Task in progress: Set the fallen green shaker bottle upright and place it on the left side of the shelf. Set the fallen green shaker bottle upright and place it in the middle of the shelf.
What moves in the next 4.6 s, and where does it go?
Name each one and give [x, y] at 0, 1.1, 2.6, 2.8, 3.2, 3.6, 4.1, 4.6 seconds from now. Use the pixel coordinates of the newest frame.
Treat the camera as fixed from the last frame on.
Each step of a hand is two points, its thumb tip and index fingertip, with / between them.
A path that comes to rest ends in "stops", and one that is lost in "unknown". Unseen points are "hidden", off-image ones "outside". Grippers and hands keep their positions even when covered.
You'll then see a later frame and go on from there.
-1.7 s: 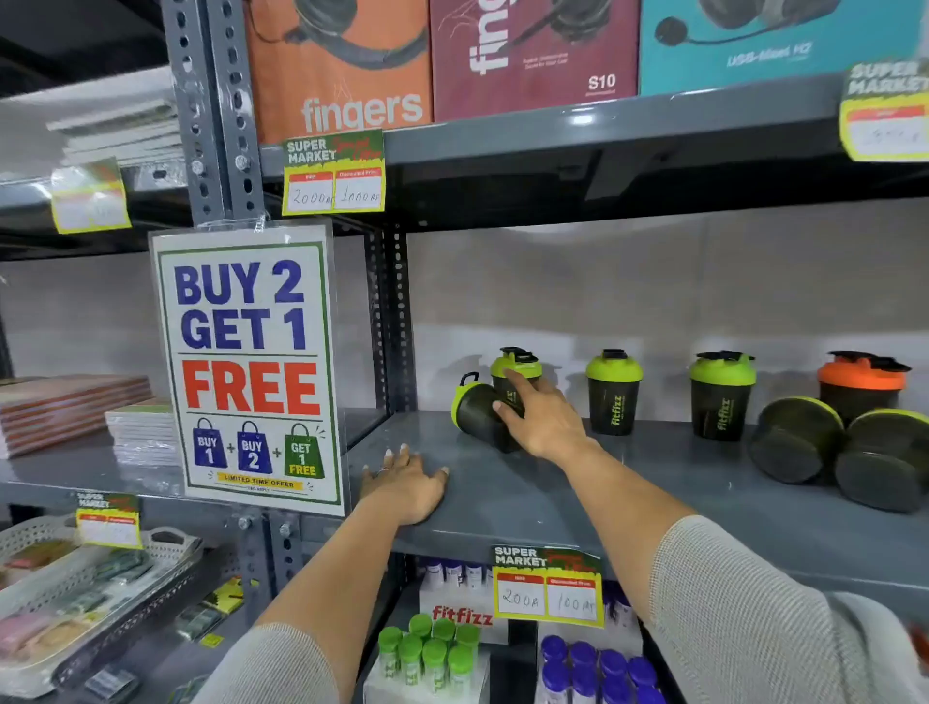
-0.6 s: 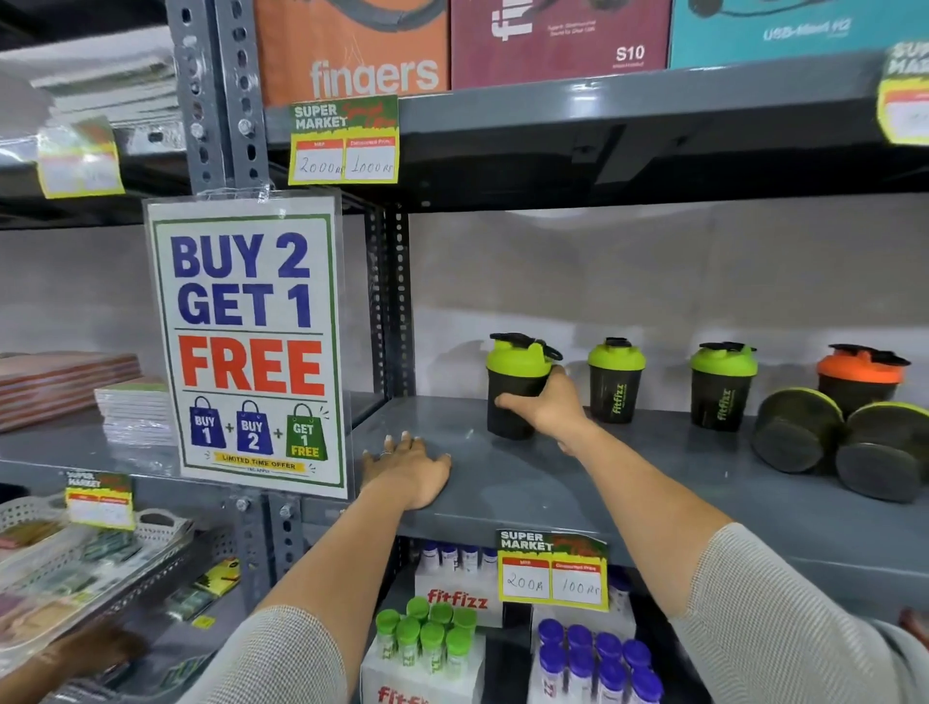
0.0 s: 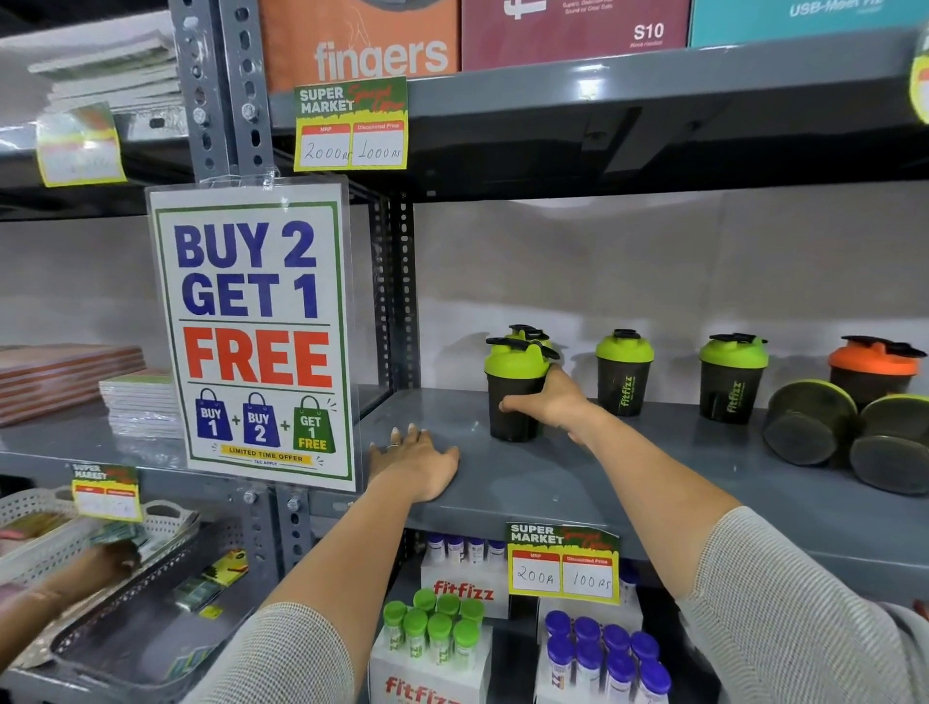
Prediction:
green-lidded black shaker bottle: [891, 443] [891, 443] [891, 443] [891, 443] [891, 443] [891, 443] [891, 443] [907, 456]
left hand: [451, 447]/[424, 424] [451, 446]/[423, 425] [451, 447]/[423, 427] [451, 447]/[423, 427] [451, 447]/[423, 428] [452, 446]/[424, 429] [511, 445]/[504, 440] [682, 475]/[635, 457]
right hand: [496, 408]/[523, 377] [503, 381]/[506, 354] [541, 348]/[518, 339] [538, 350]/[516, 341] [536, 352]/[517, 343] [535, 357]/[514, 336] [691, 354]/[679, 334] [831, 412]/[880, 406]

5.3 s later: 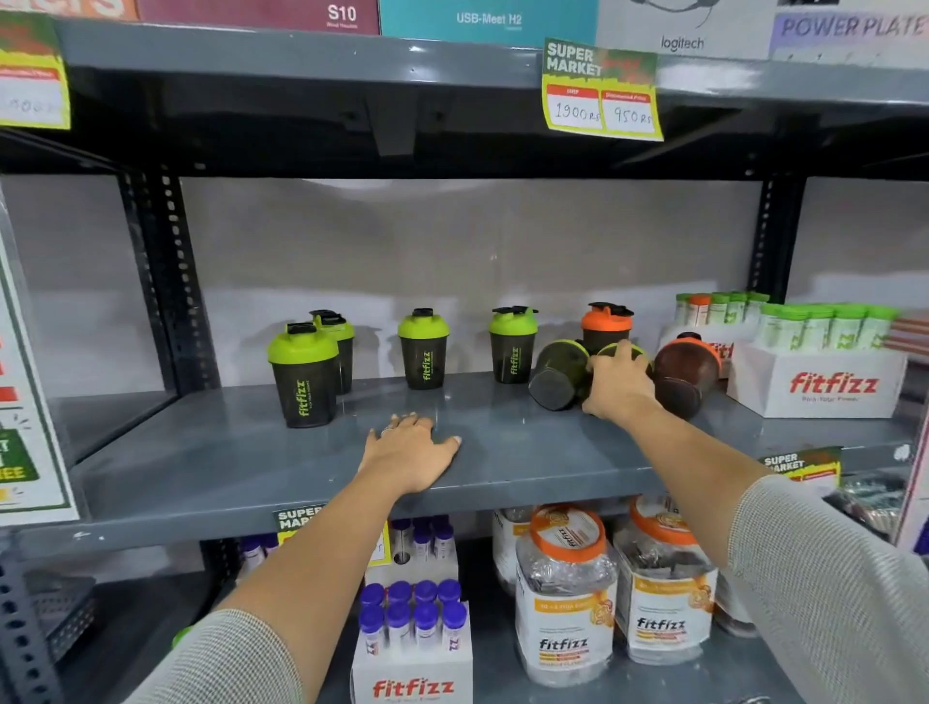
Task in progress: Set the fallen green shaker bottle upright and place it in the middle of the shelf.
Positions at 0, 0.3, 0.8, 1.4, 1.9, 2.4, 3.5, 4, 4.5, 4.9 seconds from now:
green-lidded black shaker bottle: [621, 370] [620, 345] [545, 343] [492, 328] [463, 334] [437, 363] [431, 368] [429, 364] [433, 371] [436, 370]
left hand: [457, 435]/[429, 416] [455, 436]/[425, 419] [417, 428]/[384, 403] [405, 437]/[372, 409] [405, 438]/[370, 411] [402, 443]/[366, 413] [402, 443]/[368, 421] stops
right hand: [591, 407]/[594, 374] [580, 374]/[600, 341] [564, 330]/[569, 330] [459, 341]/[469, 333] [411, 365]/[485, 341] [383, 392]/[458, 369] [393, 349]/[424, 313] [424, 354]/[406, 318] [436, 362]/[410, 325] [457, 363]/[445, 294]

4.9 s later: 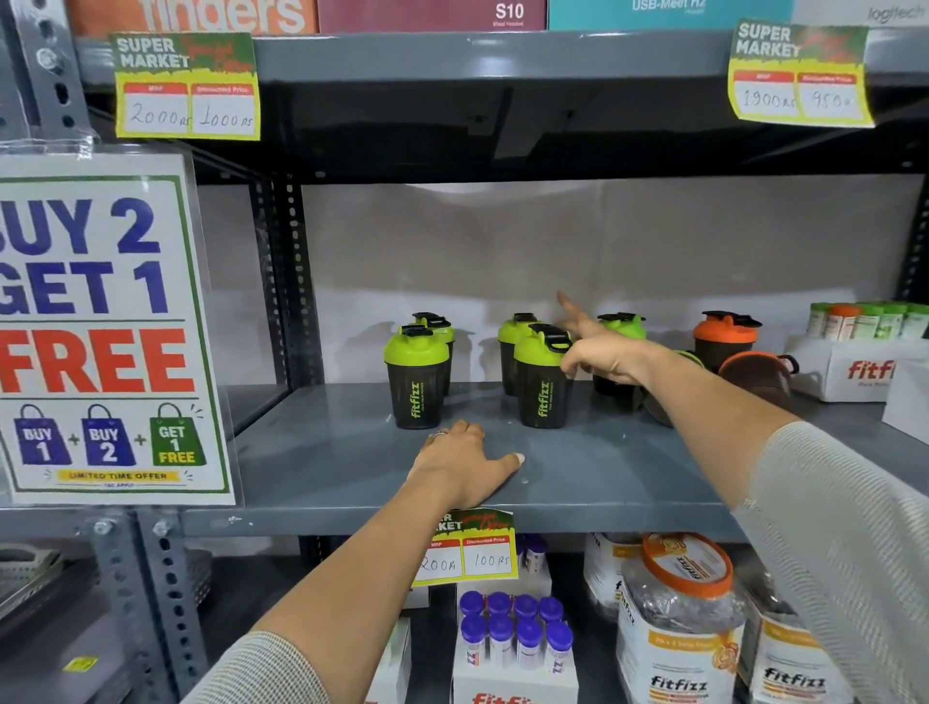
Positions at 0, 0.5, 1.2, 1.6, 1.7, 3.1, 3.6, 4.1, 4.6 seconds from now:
green-lidded black shaker bottle: [672, 383] [709, 386] [715, 376] [707, 343] [693, 357] [670, 375] [675, 372] [670, 359] [665, 377]
left hand: [519, 452]/[479, 432] [617, 437]/[597, 424] [641, 451]/[600, 424] stops
right hand: [571, 372]/[556, 299] [664, 339]/[690, 341] [660, 362]/[689, 361] [650, 361]/[663, 347] [643, 377]/[654, 356] [602, 350]/[642, 328] [641, 365]/[659, 324] [674, 364]/[643, 316] [676, 383]/[641, 334]

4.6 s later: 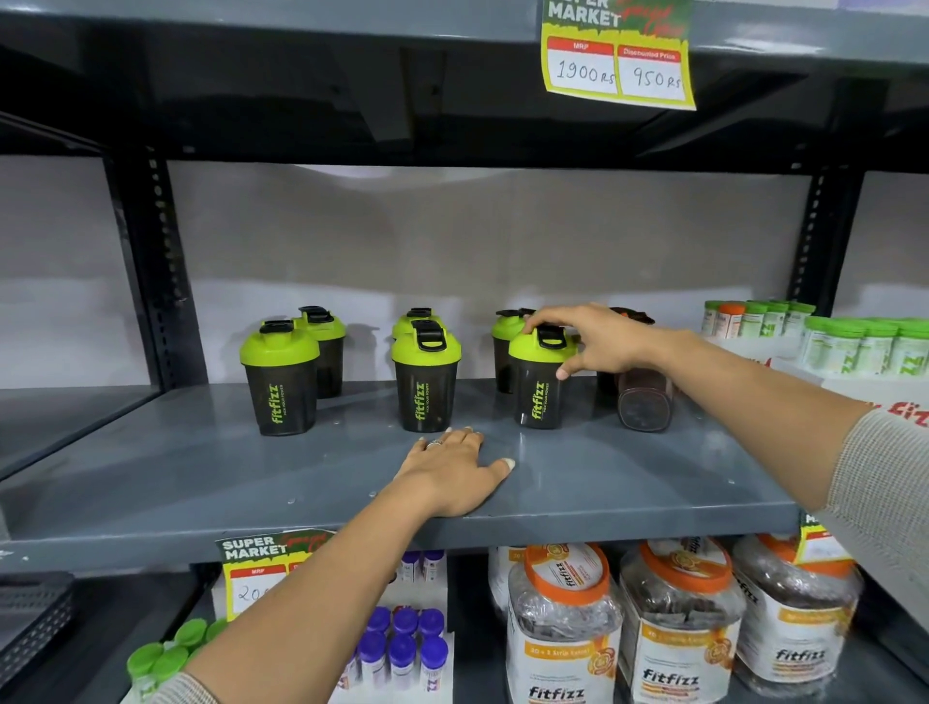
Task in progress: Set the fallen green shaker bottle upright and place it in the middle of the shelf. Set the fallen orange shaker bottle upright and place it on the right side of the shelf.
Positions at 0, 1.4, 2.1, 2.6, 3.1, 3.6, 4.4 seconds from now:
orange-lidded black shaker bottle: [644, 396] [662, 392] [678, 372] [675, 375] [670, 375] [667, 378] [680, 363]
left hand: [511, 456]/[480, 427] [586, 446]/[563, 433] [626, 458]/[601, 446] [626, 458]/[604, 427] stops
right hand: [556, 383]/[524, 332] [623, 348]/[653, 318] [651, 352]/[688, 338] [644, 380]/[691, 336] [684, 286]/[716, 271] [614, 360]/[655, 337] [702, 357]/[642, 327]

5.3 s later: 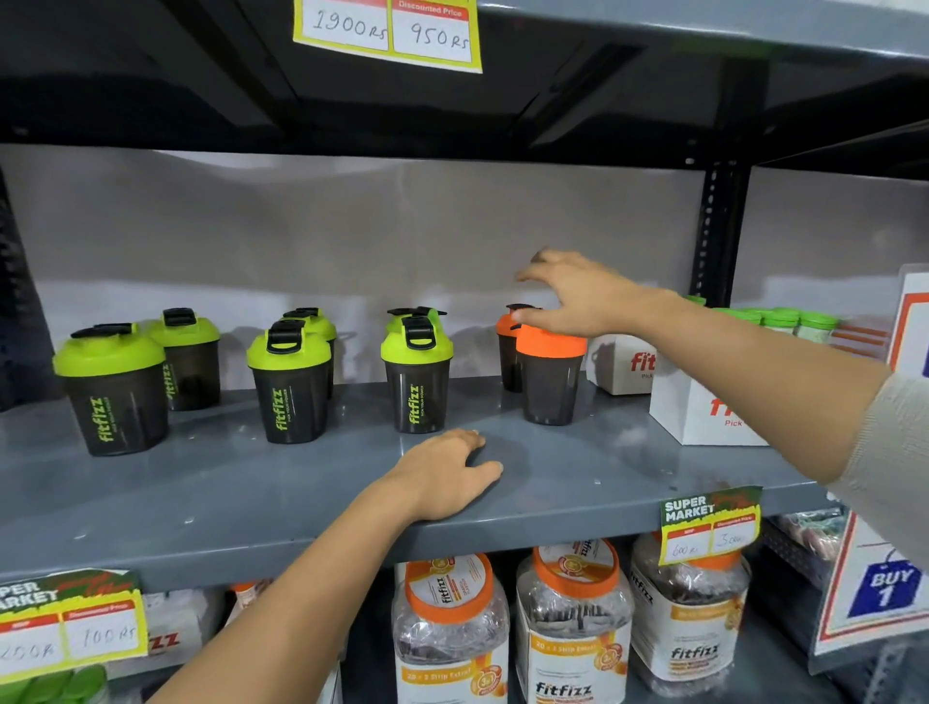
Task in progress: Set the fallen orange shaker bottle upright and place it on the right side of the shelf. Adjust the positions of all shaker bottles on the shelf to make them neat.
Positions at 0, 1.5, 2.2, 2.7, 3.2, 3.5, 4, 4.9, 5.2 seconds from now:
green-lidded black shaker bottle: [417, 376] [417, 376] [417, 366] [428, 390] [427, 394] [429, 394] [430, 394] [426, 406] [426, 406]
orange-lidded black shaker bottle: [550, 372] [550, 367] [549, 360] [582, 387] [587, 394] [588, 394] [587, 393] [577, 399] [577, 399]
left hand: [499, 461]/[485, 430] [497, 458]/[484, 430] [457, 393]/[397, 389] [473, 421]/[405, 410] [473, 428]/[406, 412] [474, 429]/[404, 412] [476, 430]/[406, 412] [144, 429]/[25, 411] [152, 422]/[29, 396]
right hand: [519, 315]/[518, 278] [564, 377]/[538, 295] [523, 383]/[565, 361] [546, 410]/[588, 383] [554, 414]/[596, 387] [555, 415]/[597, 390] [552, 415]/[597, 388] [176, 449]/[280, 390] [224, 402]/[354, 388]

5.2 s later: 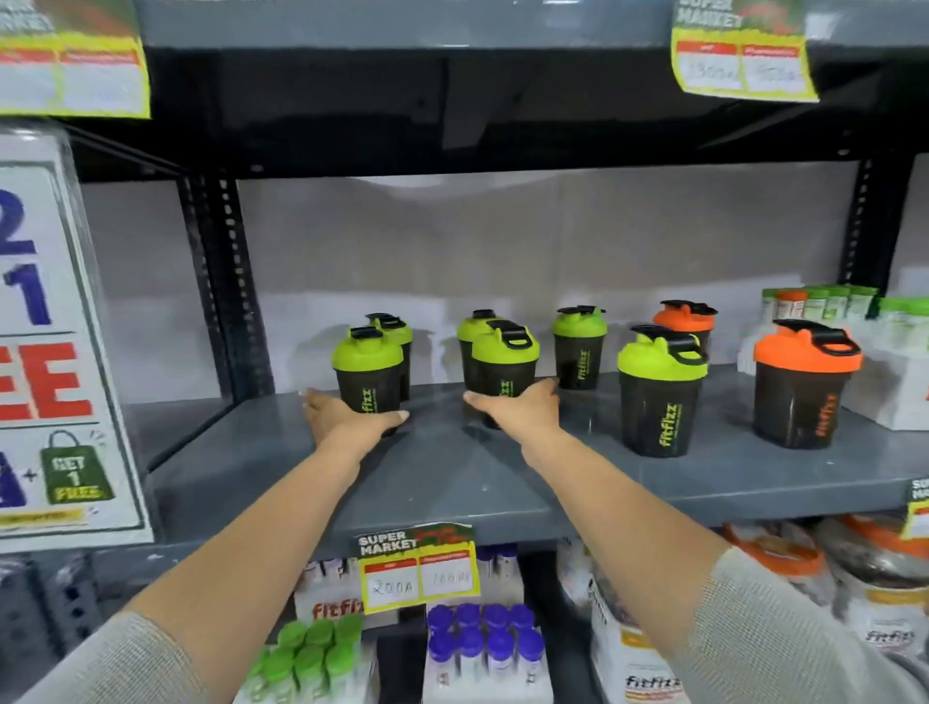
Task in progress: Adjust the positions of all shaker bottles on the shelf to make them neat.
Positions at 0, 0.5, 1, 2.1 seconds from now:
green-lidded black shaker bottle: [369, 377] [369, 379] [363, 396] [366, 399]
green-lidded black shaker bottle: [505, 372] [506, 373] [515, 392] [519, 395]
left hand: [404, 411]/[302, 389] [403, 418]/[348, 395] [398, 436]/[339, 413] [400, 439]/[347, 417]
right hand: [463, 393]/[551, 380] [481, 409]/[530, 385] [491, 432]/[535, 400] [494, 432]/[535, 405]

